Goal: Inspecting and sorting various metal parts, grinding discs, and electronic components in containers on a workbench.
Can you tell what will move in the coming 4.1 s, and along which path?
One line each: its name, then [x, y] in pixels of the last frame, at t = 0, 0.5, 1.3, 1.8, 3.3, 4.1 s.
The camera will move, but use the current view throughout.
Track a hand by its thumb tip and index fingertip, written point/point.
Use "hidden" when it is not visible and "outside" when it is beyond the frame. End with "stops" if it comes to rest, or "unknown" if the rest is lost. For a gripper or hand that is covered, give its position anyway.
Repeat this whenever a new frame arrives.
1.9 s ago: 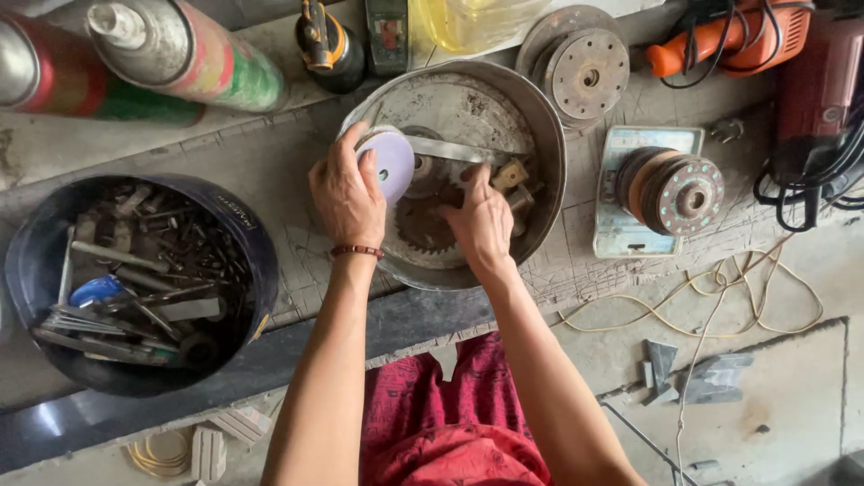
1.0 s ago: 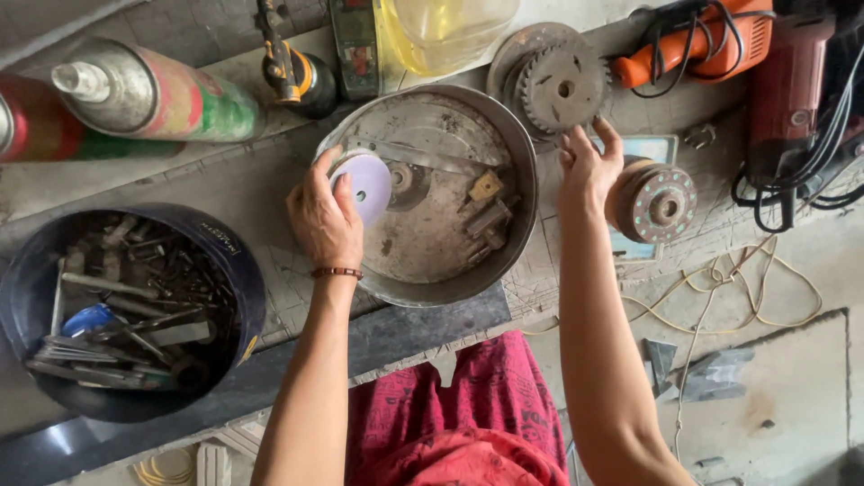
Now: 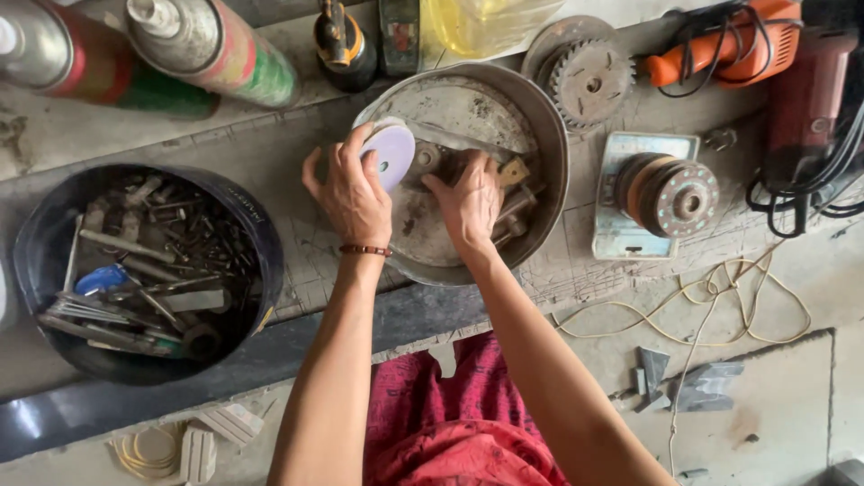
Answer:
stack of purple sanding discs: [387, 155] [384, 155] [382, 163] [384, 172] stops
worn silver grinding disc: [428, 162] [429, 160] [480, 189] [644, 213] [674, 210] [674, 210]
beige electrical plug: [512, 173] [512, 173] [512, 173] [512, 173] hidden [483, 169]
right hand: [424, 180]/[461, 159] [417, 176]/[471, 164] [501, 210]/[496, 202] [649, 247]/[646, 250] [482, 177]/[518, 138] [476, 178]/[505, 151]

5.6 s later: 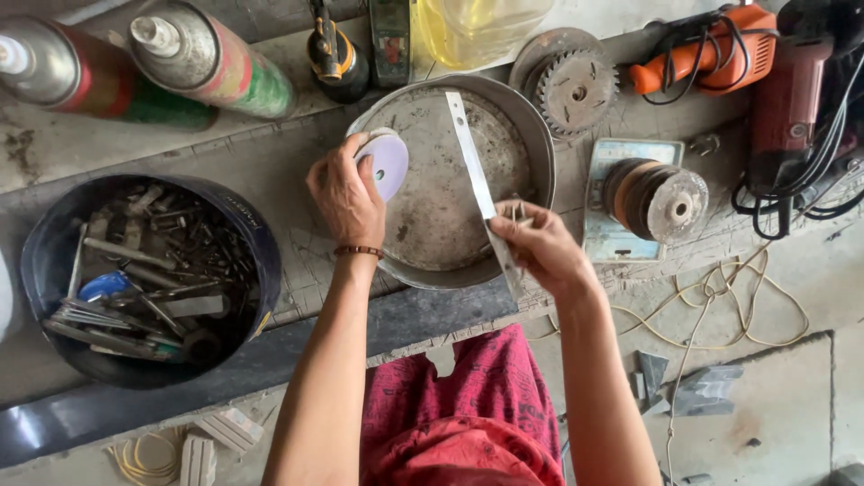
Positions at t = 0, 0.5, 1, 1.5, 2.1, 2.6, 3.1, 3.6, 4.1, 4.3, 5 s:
stack of purple sanding discs: [382, 166] [381, 163] [283, 259] [160, 413] [170, 394] [166, 411] [326, 268] [333, 266] [327, 269] [335, 265] [396, 279]
flat metal strip with holes: [483, 193] [489, 212] [404, 221] [160, 258] [112, 264] stops
beige electrical plug: [521, 220] [512, 250] [438, 256] [359, 282] [255, 316] [199, 274] stops
chrome angle valve: [492, 202] [492, 202] [492, 202] [492, 202] [492, 202] [492, 202] [478, 199] [482, 196] [448, 195] [466, 221] [536, 266]
left hand: [370, 155]/[361, 134] [370, 147]/[363, 128] [235, 257]/[229, 234] [127, 440]/[122, 423] [136, 415]/[128, 399] [116, 445]/[115, 414] [279, 268]/[267, 248] [289, 266]/[278, 246] [280, 270]/[269, 250] [287, 265]/[276, 243] [341, 267]/[353, 236]
right hand: [493, 222]/[492, 218] [490, 252]/[489, 245] [412, 283]/[407, 261] [170, 345]/[162, 317] [206, 337]/[179, 326] [231, 294]/[225, 255] [486, 187]/[474, 176] [485, 184]/[479, 175] [462, 217]/[460, 205] [475, 243]/[458, 219] [645, 287]/[500, 230]

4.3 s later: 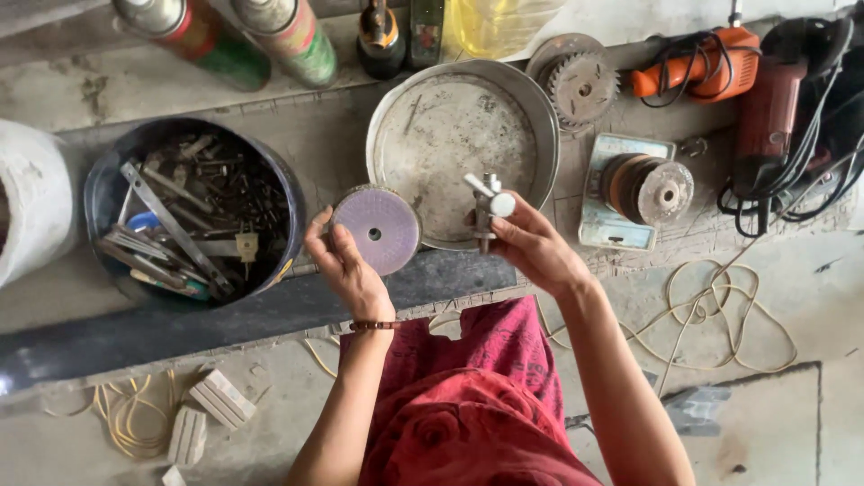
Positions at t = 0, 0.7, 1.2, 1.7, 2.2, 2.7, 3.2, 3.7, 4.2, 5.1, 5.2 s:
stack of purple sanding discs: [375, 232] [428, 234] [439, 233] [437, 234] [442, 231] [452, 216] [456, 204] [433, 131] [417, 128] stops
chrome angle valve: [489, 207] [541, 227] [549, 239] [548, 226] [552, 248] [551, 236] [564, 244] [560, 237] stops
left hand: [335, 229]/[327, 211] [385, 223]/[396, 199] [396, 221]/[409, 198] [397, 220]/[411, 199] [412, 220]/[403, 195] [434, 214]/[414, 186] [437, 201]/[424, 174] [415, 130]/[395, 115] [460, 159]/[442, 124] [619, 214]/[577, 188] [618, 215]/[577, 187]
right hand: [497, 220]/[482, 201] [637, 240]/[519, 199] [614, 225]/[542, 210] [572, 237]/[551, 202] [557, 249]/[554, 240] [538, 238]/[572, 228] [547, 256]/[581, 228] [482, 212]/[495, 178] [503, 221]/[510, 194] [656, 220]/[642, 213] [655, 219]/[644, 213]

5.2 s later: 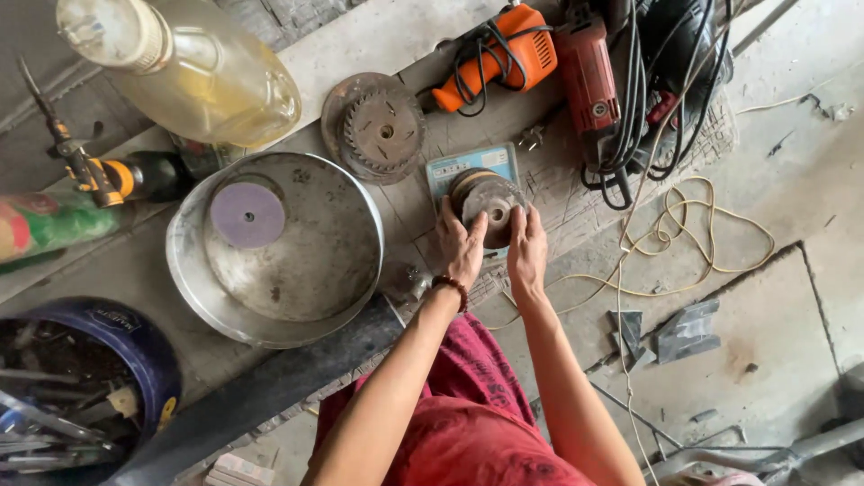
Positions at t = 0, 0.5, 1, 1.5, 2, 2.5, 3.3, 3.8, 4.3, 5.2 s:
worn silver grinding disc: [495, 212] [494, 209] [494, 207] [495, 204] [497, 203] [497, 216] [266, 283] [308, 282] [296, 279] [296, 279]
thick stack of grinding wheels: [483, 203] [483, 203] [485, 202] [484, 200] [485, 199] [484, 211] [267, 274] [305, 270] [299, 264] [299, 264]
left hand: [487, 214]/[444, 196] [489, 218]/[445, 197] [485, 213]/[446, 195] [488, 205]/[454, 188] [496, 206]/[463, 190] [492, 214]/[444, 196] [253, 283]/[271, 266] [317, 286]/[296, 269] [310, 282]/[243, 242] [383, 138]/[331, 73]
right hand: [518, 209]/[513, 201] [516, 194]/[505, 189] [516, 189]/[501, 194] [520, 189]/[509, 188] [523, 188]/[506, 185] [533, 190]/[509, 190] [297, 241]/[301, 239] [314, 256]/[314, 259] [316, 243]/[323, 227] [418, 128]/[435, 119]

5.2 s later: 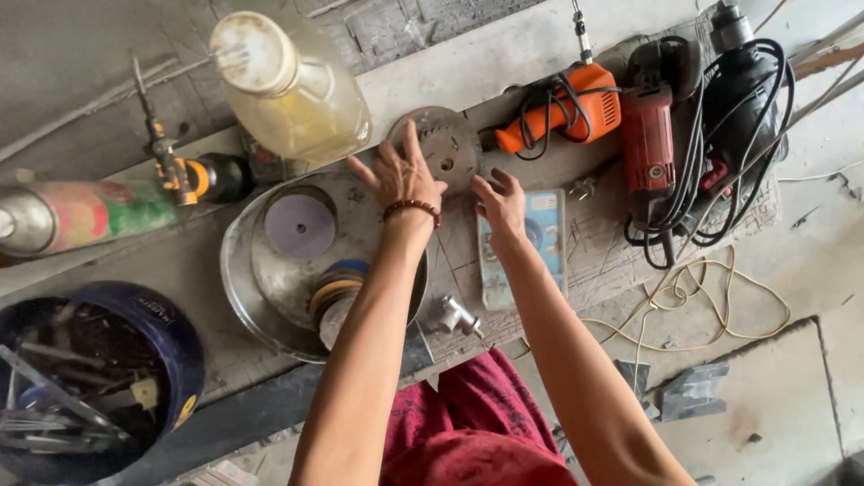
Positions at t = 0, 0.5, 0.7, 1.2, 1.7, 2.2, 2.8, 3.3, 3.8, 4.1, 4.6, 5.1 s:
stack of purple sanding discs: [300, 225] [300, 225] [300, 225] [300, 225] [300, 225] [300, 225] [280, 213] [273, 219] [286, 217] stops
toothed circular saw blade: [445, 162] [449, 167] [451, 168] [457, 174] [483, 183] [409, 232] [395, 226] [376, 212] [368, 204] [347, 203] [370, 188] [370, 188]
thick stack of grinding wheels: [339, 301] [339, 301] [339, 301] [339, 301] [339, 301] [339, 301] [339, 301] [339, 301] [339, 301] [339, 301] [354, 291] [360, 284]
stack of rusty cutting discs: [435, 149] [439, 154] [441, 154] [447, 156] [476, 166] [400, 226] [395, 214] [373, 201] [368, 196] [365, 200] [375, 195] [375, 195]
left hand: [444, 188]/[406, 118] [443, 188]/[386, 137] [452, 182]/[383, 135] [448, 176]/[395, 134] [465, 191]/[408, 136] [366, 228]/[335, 192] [306, 221]/[320, 192] [307, 230]/[288, 188] [348, 239]/[300, 199] [337, 241]/[295, 206] [322, 260]/[337, 209] [325, 250]/[323, 220]
right hand: [476, 178]/[492, 169] [469, 178]/[485, 163] [468, 178]/[485, 164] [471, 179]/[493, 163] [496, 193]/[533, 166] [415, 245]/[430, 221] [385, 236]/[417, 210] [368, 223]/[395, 201] [365, 214]/[390, 200] [370, 254]/[388, 226] [343, 285]/[368, 264] [352, 275]/[378, 257]

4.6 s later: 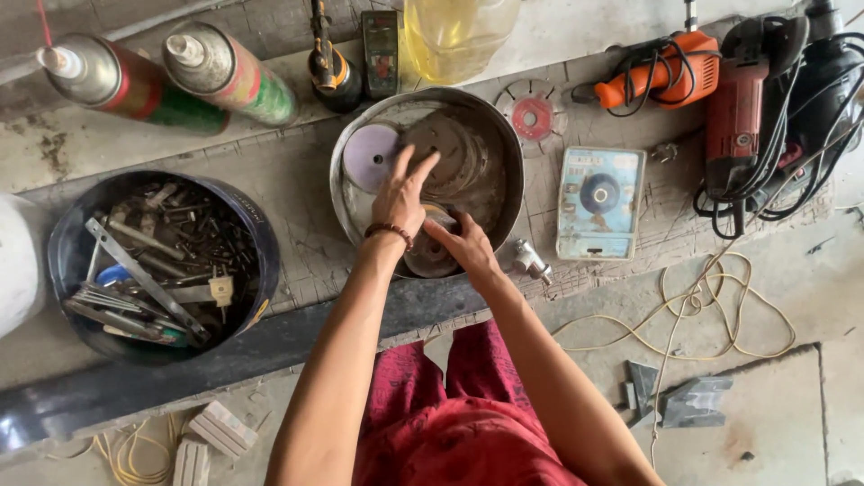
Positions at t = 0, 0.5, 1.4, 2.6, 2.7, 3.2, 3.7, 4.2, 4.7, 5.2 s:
worn silver grinding disc: [431, 250] [427, 249] [414, 255] hidden hidden hidden hidden hidden hidden hidden
chrome angle valve: [532, 262] [532, 262] [532, 262] [519, 258] [527, 255] [527, 247] [539, 240] stops
thick stack of grinding wheels: [432, 235] [429, 234] [405, 239] [417, 218] stops
left hand: [408, 199]/[434, 150] [411, 190]/[414, 161] [416, 198]/[408, 161] [436, 260]/[428, 202] [436, 260]/[430, 201] [458, 228]/[436, 188] [456, 219]/[419, 158] stops
right hand: [429, 223]/[445, 213] [433, 218]/[452, 210] [469, 201]/[457, 192] [521, 265]/[538, 259] [520, 264]/[538, 262] [522, 249]/[547, 234] [542, 146]/[538, 150] [535, 152]/[536, 155] [538, 134]/[541, 137] [535, 136]/[538, 133]

